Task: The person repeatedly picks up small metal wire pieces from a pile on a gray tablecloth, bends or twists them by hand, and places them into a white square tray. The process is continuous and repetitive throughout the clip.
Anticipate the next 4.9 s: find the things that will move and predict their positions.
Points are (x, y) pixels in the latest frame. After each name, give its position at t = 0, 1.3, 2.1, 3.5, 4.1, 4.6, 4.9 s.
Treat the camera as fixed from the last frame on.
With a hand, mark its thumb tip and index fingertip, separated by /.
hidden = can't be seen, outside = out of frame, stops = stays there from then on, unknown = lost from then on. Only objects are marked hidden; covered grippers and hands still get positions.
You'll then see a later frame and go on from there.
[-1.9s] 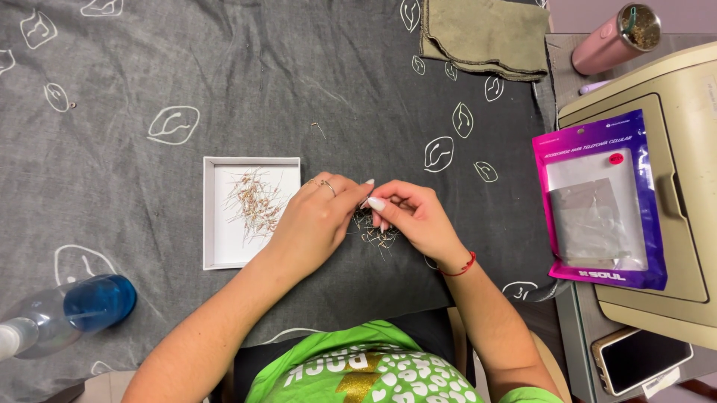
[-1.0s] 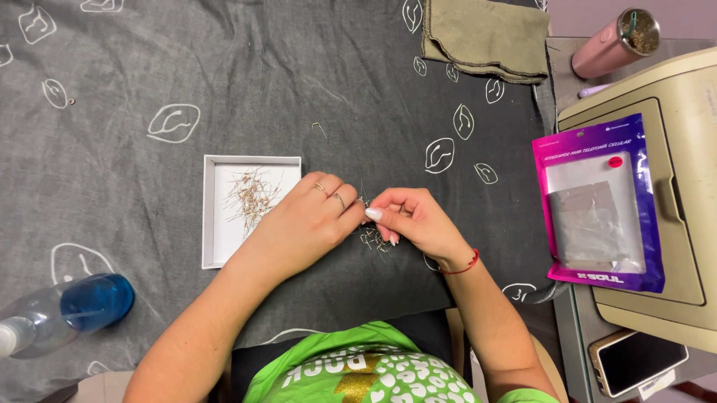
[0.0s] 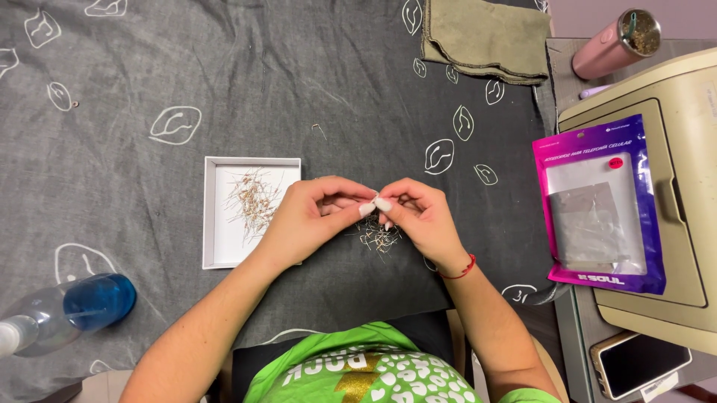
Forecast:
small thin metal wire piece: (375, 200) (372, 209) (368, 204) (281, 196) hidden hidden hidden
left hand: (367, 206)/(373, 194) (366, 199)/(371, 200) (366, 192)/(373, 195) (273, 192)/(264, 198) (293, 178)/(284, 175) (364, 206)/(368, 194) (375, 215)/(381, 199)
right hand: (379, 203)/(375, 195) (374, 219)/(366, 214) (372, 218)/(365, 210) (401, 173)/(404, 166) (392, 201)/(404, 187) (387, 199)/(395, 192) (382, 208)/(388, 202)

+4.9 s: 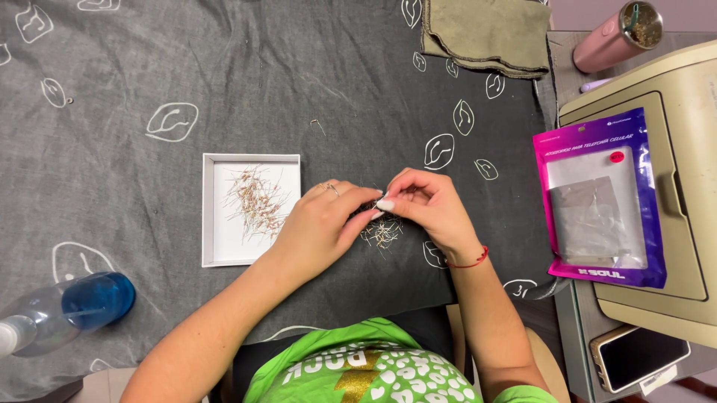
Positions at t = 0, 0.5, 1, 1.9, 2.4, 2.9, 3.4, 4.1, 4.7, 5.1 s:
small thin metal wire piece: (380, 198) (380, 199) (378, 199) (378, 209) (375, 200) (345, 198) (271, 203) hidden hidden hidden
left hand: (373, 211)/(379, 195) (370, 205)/(381, 201) (364, 197)/(375, 195) (372, 205)/(376, 200) (367, 197)/(372, 193) (331, 188)/(334, 181) (255, 195)/(256, 201) (290, 179)/(271, 187) (371, 223)/(365, 211) (365, 221)/(364, 214)
right hand: (380, 204)/(386, 198) (385, 199)/(384, 197) (385, 194)/(374, 199) (377, 217)/(371, 221) (390, 194)/(373, 211) (422, 164)/(405, 174) (389, 181)/(400, 190) (391, 188)/(395, 186) (376, 199)/(377, 196) (374, 199)/(374, 198)

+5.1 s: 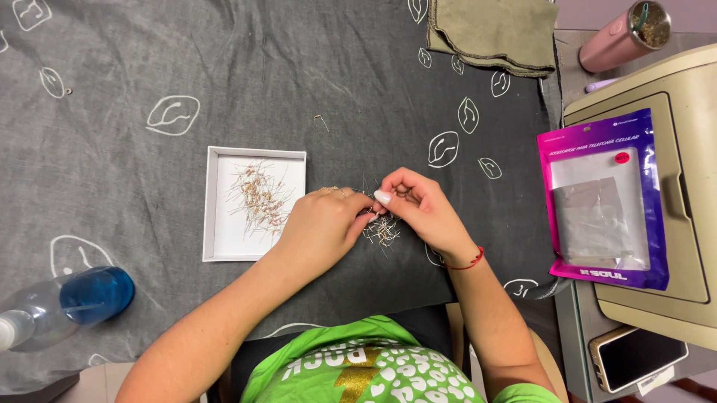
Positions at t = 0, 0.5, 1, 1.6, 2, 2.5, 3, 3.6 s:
small thin metal wire piece: (375, 204) (378, 206) (385, 208) (393, 198) (386, 198) (382, 197) (376, 197) (370, 199)
left hand: (368, 217)/(367, 210) (368, 216)/(366, 215) (374, 214)/(374, 211) (378, 215)/(383, 206) (372, 206)/(378, 205) (367, 199)/(374, 197) (365, 192)/(369, 192) (362, 189)/(369, 188)
right hand: (377, 195)/(376, 194) (382, 195)/(379, 193) (392, 193)/(387, 192) (402, 178)/(398, 175) (395, 182)/(387, 176) (391, 188)/(382, 192) (384, 193)/(374, 202) (374, 207)/(362, 206)

